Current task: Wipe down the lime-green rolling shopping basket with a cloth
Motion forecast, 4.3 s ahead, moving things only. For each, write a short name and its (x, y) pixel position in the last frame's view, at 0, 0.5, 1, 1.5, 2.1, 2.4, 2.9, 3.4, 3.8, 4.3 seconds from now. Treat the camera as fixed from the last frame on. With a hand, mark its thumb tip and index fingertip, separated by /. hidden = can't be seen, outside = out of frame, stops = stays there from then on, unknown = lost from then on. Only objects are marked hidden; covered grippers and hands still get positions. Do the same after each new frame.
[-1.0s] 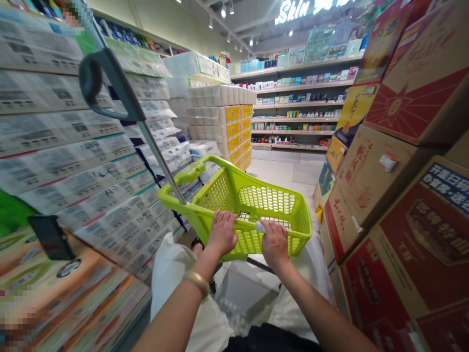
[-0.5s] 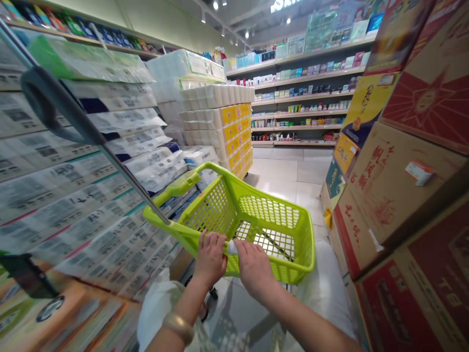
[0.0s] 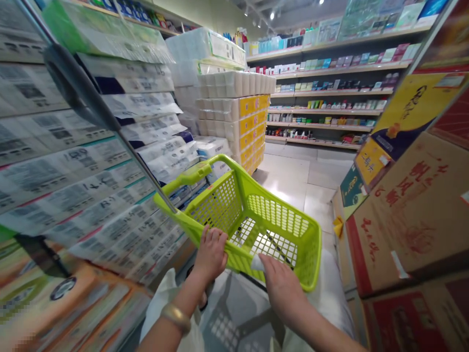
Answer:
lime-green rolling shopping basket: (245, 220) (240, 216) (236, 223) (232, 237) (228, 255) (230, 260) (228, 263) stops
small white cloth: (257, 262) (283, 272) (271, 273) (240, 298) (234, 330) (276, 310) (262, 326) (242, 344) (232, 351) (264, 324)
left hand: (222, 252)/(227, 243) (219, 243)/(225, 235) (233, 266)/(239, 238) (229, 300)/(236, 267) (225, 334)/(232, 304) (221, 341)/(229, 315) (215, 343)/(223, 319) stops
right hand: (273, 277)/(260, 257) (295, 288)/(282, 268) (283, 286)/(272, 268) (248, 307)/(238, 291) (246, 338)/(235, 324) (279, 316)/(269, 305) (267, 334)/(257, 319) (253, 348)/(241, 334) outside/(232, 342) (269, 331)/(258, 317)

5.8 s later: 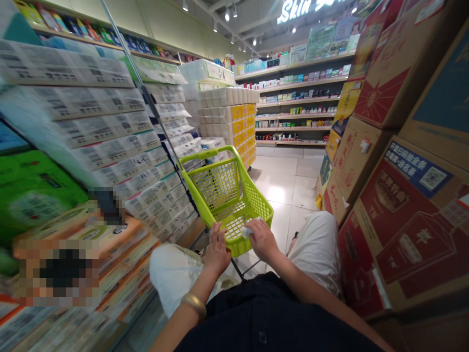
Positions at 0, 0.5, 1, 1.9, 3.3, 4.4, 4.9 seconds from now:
small white cloth: (246, 232) (229, 242) (240, 235) (254, 227) (244, 245) (259, 228) (258, 227)
right hand: (253, 233)/(245, 226) (240, 245)/(228, 237) (248, 238)/(238, 229) (260, 233)/(252, 221) (253, 245)/(243, 242) (262, 231)/(252, 226) (262, 228)/(256, 226)

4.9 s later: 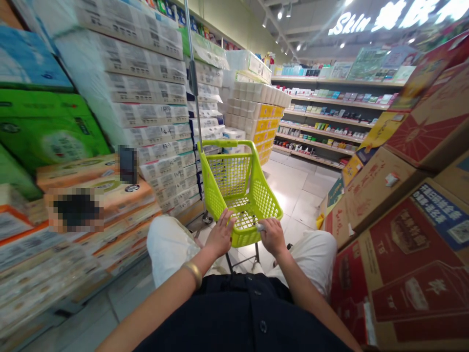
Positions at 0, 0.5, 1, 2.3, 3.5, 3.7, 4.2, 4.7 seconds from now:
small white cloth: (260, 227) (275, 225) (236, 235) (248, 222) (249, 226) (231, 246) (239, 238) (243, 233)
left hand: (226, 237)/(237, 221) (230, 236)/(242, 218) (209, 221)/(218, 208) (230, 230)/(229, 235) stops
right hand: (264, 229)/(258, 225) (276, 227)/(271, 223) (245, 243)/(235, 229) (251, 226)/(243, 222) (250, 229)/(244, 226) (240, 243)/(230, 242) (245, 239)/(235, 234) (248, 236)/(239, 231)

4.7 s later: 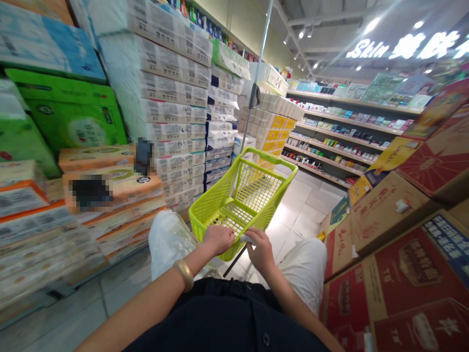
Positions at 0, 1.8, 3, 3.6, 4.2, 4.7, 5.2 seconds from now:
small white cloth: (245, 239) (235, 223) (252, 220) (250, 221) (242, 226) (249, 224) (255, 221)
left hand: (232, 233)/(229, 238) (226, 222)/(228, 226) (230, 237)/(231, 234) stops
right hand: (250, 241)/(242, 235) (231, 236)/(225, 223) (255, 226)/(247, 217) (253, 227)/(245, 218) (248, 233)/(239, 221) (255, 232)/(246, 220) (259, 230)/(250, 218)

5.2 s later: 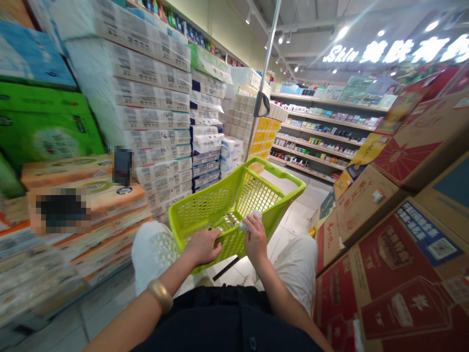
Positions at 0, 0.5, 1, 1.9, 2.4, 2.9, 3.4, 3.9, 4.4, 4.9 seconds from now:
small white cloth: (245, 224) (247, 223) (247, 224) (233, 232) (228, 235) (234, 231) (233, 232) (229, 234) (236, 229) (244, 225)
right hand: (249, 233)/(240, 222) (251, 231)/(241, 221) (251, 231)/(241, 221) (240, 238)/(229, 228) (237, 241)/(225, 231) (243, 236)/(231, 226) (242, 237)/(231, 227) (240, 239)/(229, 229) (244, 232)/(234, 224) (251, 227)/(242, 220)

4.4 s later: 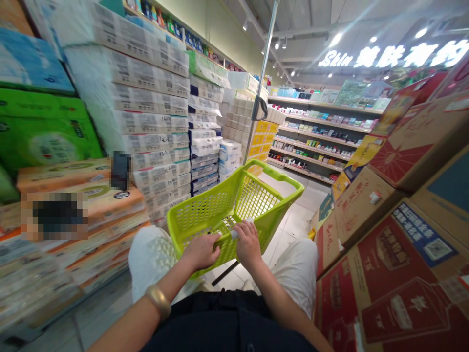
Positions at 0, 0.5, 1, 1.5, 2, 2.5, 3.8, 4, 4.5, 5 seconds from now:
lime-green rolling shopping basket: (234, 212) (235, 213) (237, 213) (242, 214) (241, 214) (241, 214) (248, 217) (249, 216) (251, 214) (253, 212)
small white cloth: (235, 233) (243, 228) (267, 214) (263, 221) (249, 233) (260, 228) (280, 218) (292, 211) (301, 206) (299, 204)
left hand: (218, 248)/(219, 243) (217, 248)/(219, 244) (216, 239)/(215, 240) (222, 240)/(218, 241) (224, 241)/(217, 243) (223, 241)/(216, 243) (232, 247)/(225, 247) (229, 241)/(223, 243) (230, 234)/(224, 239) (227, 223)/(224, 227)
right hand: (243, 235)/(233, 227) (250, 230)/(241, 224) (271, 217)/(263, 212) (270, 225)/(261, 216) (256, 234)/(247, 229) (263, 231)/(255, 225) (284, 220)/(276, 216) (297, 212)/(288, 208) (305, 208)/(296, 204) (302, 205)/(295, 202)

